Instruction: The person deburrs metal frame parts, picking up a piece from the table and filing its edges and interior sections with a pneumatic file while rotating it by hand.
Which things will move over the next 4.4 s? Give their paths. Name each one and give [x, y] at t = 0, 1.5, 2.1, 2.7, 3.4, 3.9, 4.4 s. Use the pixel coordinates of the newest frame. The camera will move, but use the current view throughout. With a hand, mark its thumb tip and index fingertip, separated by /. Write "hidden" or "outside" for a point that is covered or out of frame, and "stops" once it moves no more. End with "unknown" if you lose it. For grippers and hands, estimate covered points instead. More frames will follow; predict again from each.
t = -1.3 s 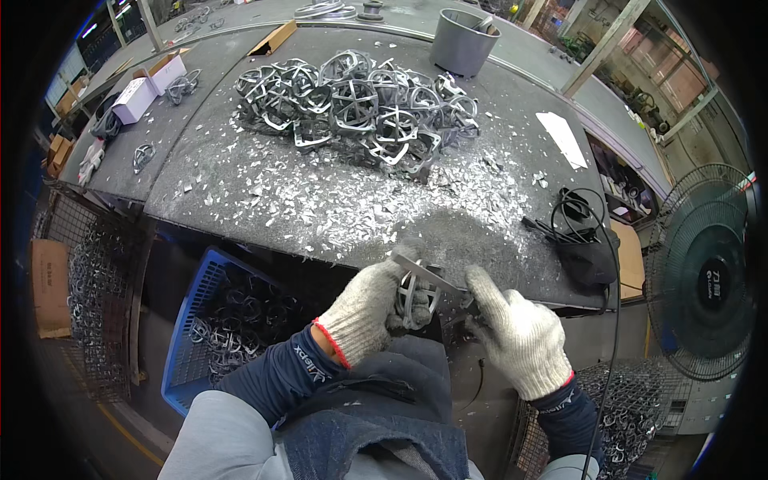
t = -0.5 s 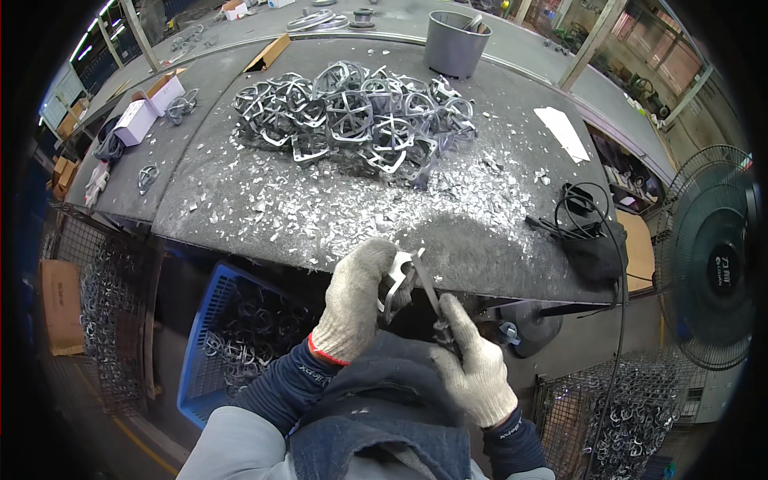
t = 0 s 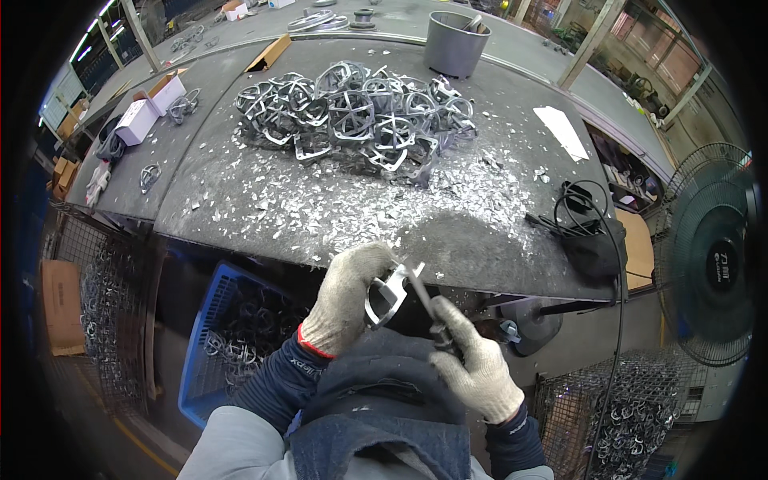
pneumatic file: [444, 340] [444, 332] [436, 337] [510, 326] [516, 345] [495, 341] [501, 338]
left hand: [392, 275]/[401, 274] [286, 315]/[283, 302] [433, 299]/[438, 304] [434, 144]/[424, 129] [466, 231]/[475, 203] [440, 271]/[480, 232] [444, 274]/[475, 227]
right hand: [427, 355]/[437, 295] [432, 348]/[425, 317] [429, 375]/[435, 329] [498, 344]/[520, 316] [504, 363]/[531, 327] [489, 362]/[496, 319] [494, 363]/[501, 317]

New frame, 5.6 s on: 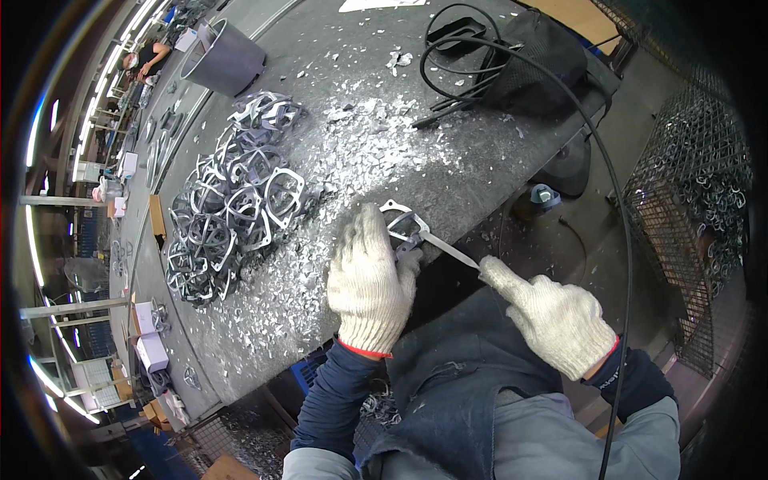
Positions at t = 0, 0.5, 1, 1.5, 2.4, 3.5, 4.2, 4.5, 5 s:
pneumatic file: [506, 284] [504, 295] [503, 304] [502, 304] [511, 278] [502, 262] [508, 281] [503, 258] [502, 280]
left hand: [402, 255]/[365, 205] [404, 255]/[362, 208] [402, 258]/[362, 210] [404, 259]/[361, 210] [398, 258]/[364, 206] [406, 251]/[366, 209] [402, 265]/[368, 214] [407, 263]/[371, 213] [415, 266]/[379, 218]
right hand: [517, 306]/[489, 261] [511, 318]/[486, 265] [511, 328]/[486, 269] [510, 326]/[487, 273] [530, 294]/[484, 259] [526, 278]/[476, 242] [520, 313]/[480, 259] [529, 273]/[474, 240] [518, 309]/[481, 257]

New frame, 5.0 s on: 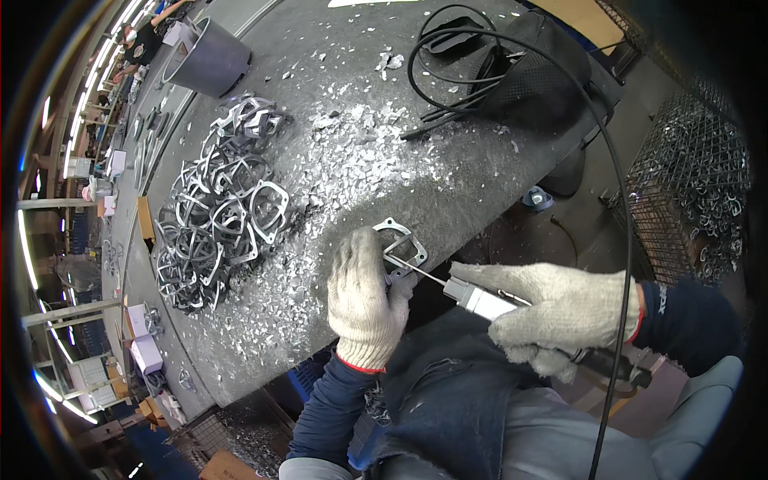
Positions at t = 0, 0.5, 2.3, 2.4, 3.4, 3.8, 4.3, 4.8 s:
pneumatic file: [488, 305] [505, 234] [497, 288] [499, 288] [499, 226] [506, 271] [500, 319] [525, 266]
left hand: [403, 279]/[366, 232] [405, 277]/[374, 225] [400, 274]/[377, 222] [397, 274]/[380, 220] [392, 282]/[390, 225] [392, 282]/[385, 228] [389, 281]/[404, 236] [372, 265]/[376, 216]
right hand: [503, 339]/[469, 277] [519, 258]/[469, 245] [519, 315]/[478, 274] [517, 315]/[478, 273] [518, 237]/[468, 223] [518, 297]/[478, 253] [511, 352]/[475, 285] [545, 278]/[489, 261]

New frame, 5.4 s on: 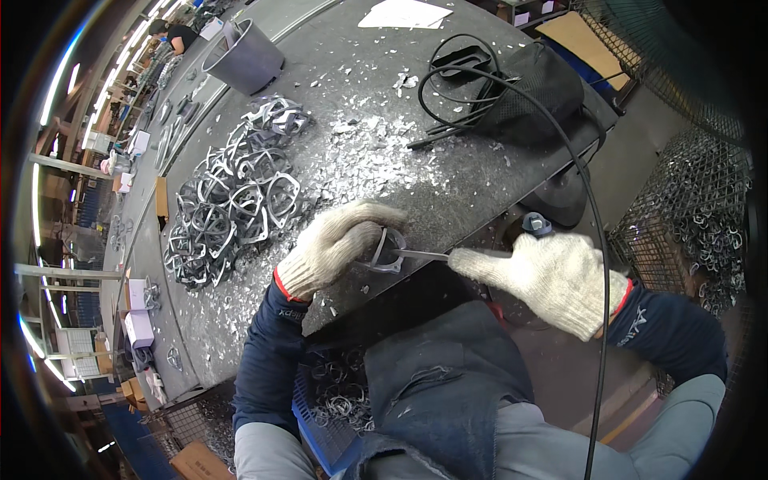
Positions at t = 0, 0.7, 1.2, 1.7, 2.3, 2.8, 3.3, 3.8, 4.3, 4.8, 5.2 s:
pneumatic file: [494, 264] [473, 280] [475, 272] [476, 266] [472, 318] [480, 297] [472, 210] [483, 226] [488, 260] [478, 297] [483, 254]
left hand: [376, 230]/[398, 217] [359, 241]/[383, 219] [368, 279]/[357, 225] [376, 275]/[376, 228] [388, 287]/[384, 235] [386, 277]/[383, 225] [370, 227]/[383, 217] [370, 223]/[383, 220] [373, 250]/[391, 229] [366, 270]/[371, 221] [374, 282]/[356, 223]
right hand: [510, 272]/[458, 259] [495, 284]/[445, 271] [491, 276]/[444, 259] [492, 273]/[442, 252] [473, 341]/[452, 286] [484, 320]/[452, 270] [471, 226]/[421, 222] [485, 226]/[433, 224] [499, 277]/[444, 252] [488, 317]/[445, 272] [497, 260]/[446, 245]

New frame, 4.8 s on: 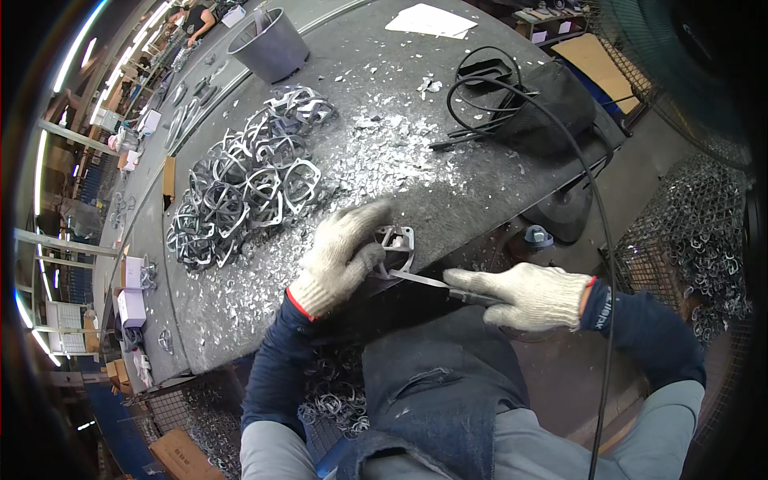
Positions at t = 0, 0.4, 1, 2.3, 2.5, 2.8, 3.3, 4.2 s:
pneumatic file: [486, 296] [493, 256] [499, 263] [490, 322] [497, 313] [498, 299] [499, 301] [502, 325]
cast metal frame part: [391, 251] [394, 248] [389, 251] [400, 258] [387, 261] [375, 269] [374, 268] [381, 278]
left hand: [379, 262]/[389, 215] [384, 275]/[373, 215] [382, 277]/[366, 222] [390, 275]/[383, 241] [374, 256]/[375, 235] [373, 254]/[388, 246] [377, 254]/[390, 248] [387, 274]/[393, 255]
right hand: [495, 316]/[456, 270] [506, 263]/[459, 245] [515, 284]/[471, 246] [492, 345]/[466, 293] [505, 334]/[469, 278] [512, 316]/[472, 282] [505, 310]/[472, 290] [517, 349]/[474, 295]

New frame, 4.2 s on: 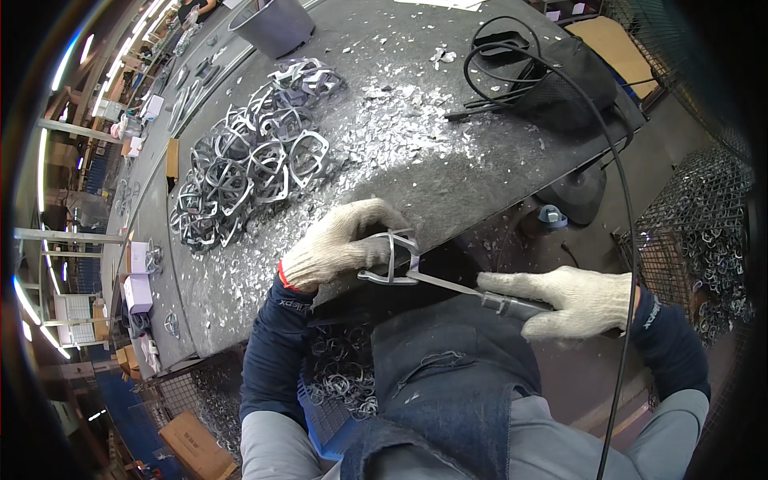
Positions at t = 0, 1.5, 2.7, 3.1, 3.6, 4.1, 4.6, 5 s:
pneumatic file: [518, 308] [518, 309] [503, 233] [514, 267] [512, 290] [500, 260] [501, 284] [483, 308]
cast metal frame part: [391, 257] [390, 254] [394, 250] [390, 255] [392, 254] [397, 231] stops
left hand: [398, 253]/[404, 232] [395, 250]/[405, 228] [398, 249]/[408, 226] [389, 254]/[404, 230] [394, 257]/[404, 226] [385, 258]/[398, 205] stops
right hand: [534, 335]/[489, 276] [521, 330]/[486, 263] [511, 255]/[452, 235] [526, 287]/[475, 254] [517, 313]/[478, 253] [515, 279]/[474, 243] [507, 306]/[476, 255] [484, 327]/[467, 274]

